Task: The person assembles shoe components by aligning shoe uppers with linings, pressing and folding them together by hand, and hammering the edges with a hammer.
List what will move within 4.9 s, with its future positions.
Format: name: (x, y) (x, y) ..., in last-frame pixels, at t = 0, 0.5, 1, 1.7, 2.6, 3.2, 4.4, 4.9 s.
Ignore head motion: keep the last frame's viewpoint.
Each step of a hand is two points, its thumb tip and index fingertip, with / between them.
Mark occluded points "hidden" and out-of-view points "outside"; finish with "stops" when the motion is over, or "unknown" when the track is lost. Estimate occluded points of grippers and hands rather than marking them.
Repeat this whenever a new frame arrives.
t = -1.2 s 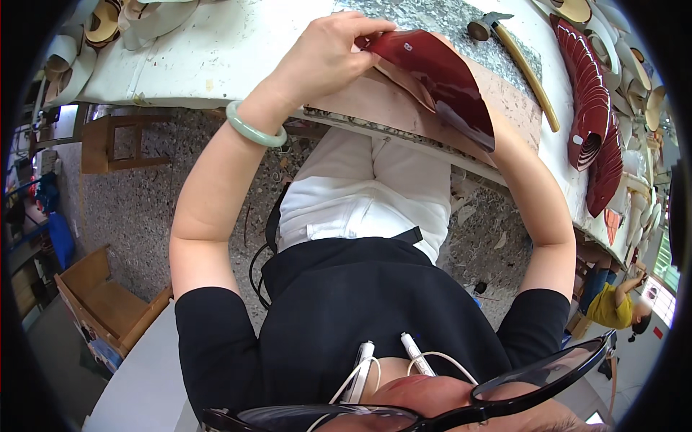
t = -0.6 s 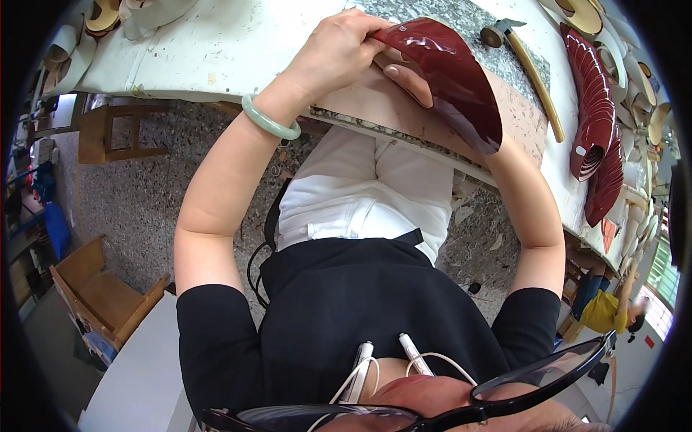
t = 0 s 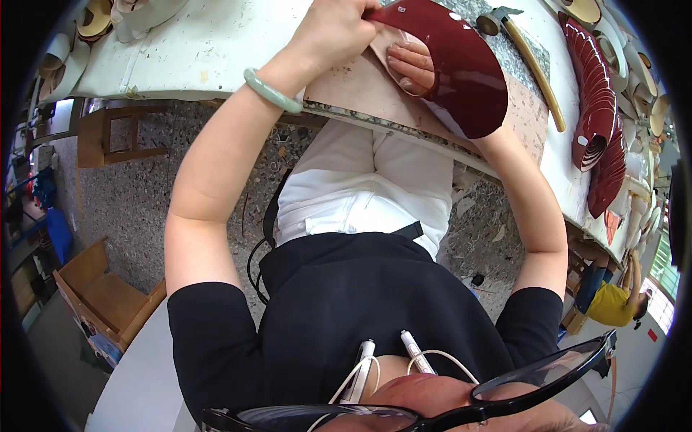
glossy dark red shoe upper with beige lining: (456, 65) (452, 67) (469, 46) (495, 67) (565, 71) (465, 91) (443, 70) (451, 61)
left hand: (392, 26)/(378, 15) (384, 33)/(388, 26) outside/(470, 18) (471, 56)/(483, 53) (469, 39)/(471, 26) (410, 62)/(414, 35) (390, 23)/(416, 11) (404, 31)/(449, 5)
right hand: (406, 81)/(391, 58) (398, 38)/(392, 28) (499, 32)/outside (517, 79)/(487, 62) (490, 51)/(488, 59) (381, 157)/(395, 94) (430, 95)/(418, 62) (507, 120)/(500, 111)

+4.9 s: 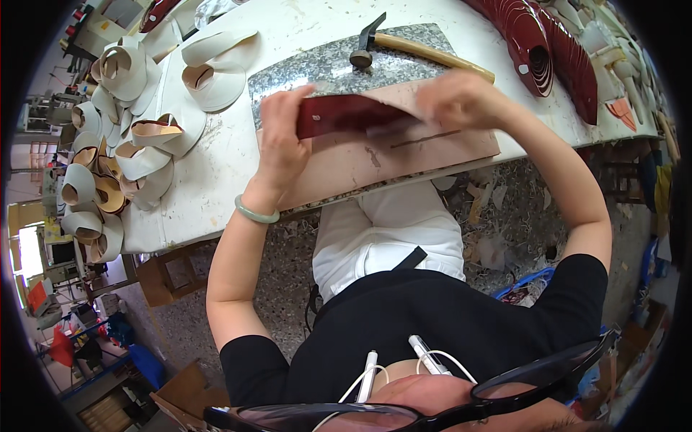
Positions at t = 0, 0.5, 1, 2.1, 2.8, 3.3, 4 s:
glossy dark red shoe upper with beige lining: (351, 116) (334, 113) (334, 118) (286, 137) (261, 195) (275, 188) (258, 191)
hammer with wooden handle: (416, 50) (410, 36) (386, 91) (352, 129) (335, 156) (337, 163) (340, 136)
left hand: (307, 122)/(310, 84) (303, 108)/(281, 74) (309, 108)/(309, 104) (275, 172)/(263, 176) (244, 214)/(243, 207) (283, 210)/(259, 205) (256, 227)/(256, 218)
right hand: (435, 118)/(427, 115) (398, 51)/(394, 24) (381, 98)/(354, 78) (360, 136)/(306, 123) (335, 162)/(294, 161) (340, 164)/(296, 171) (351, 155)/(333, 110)

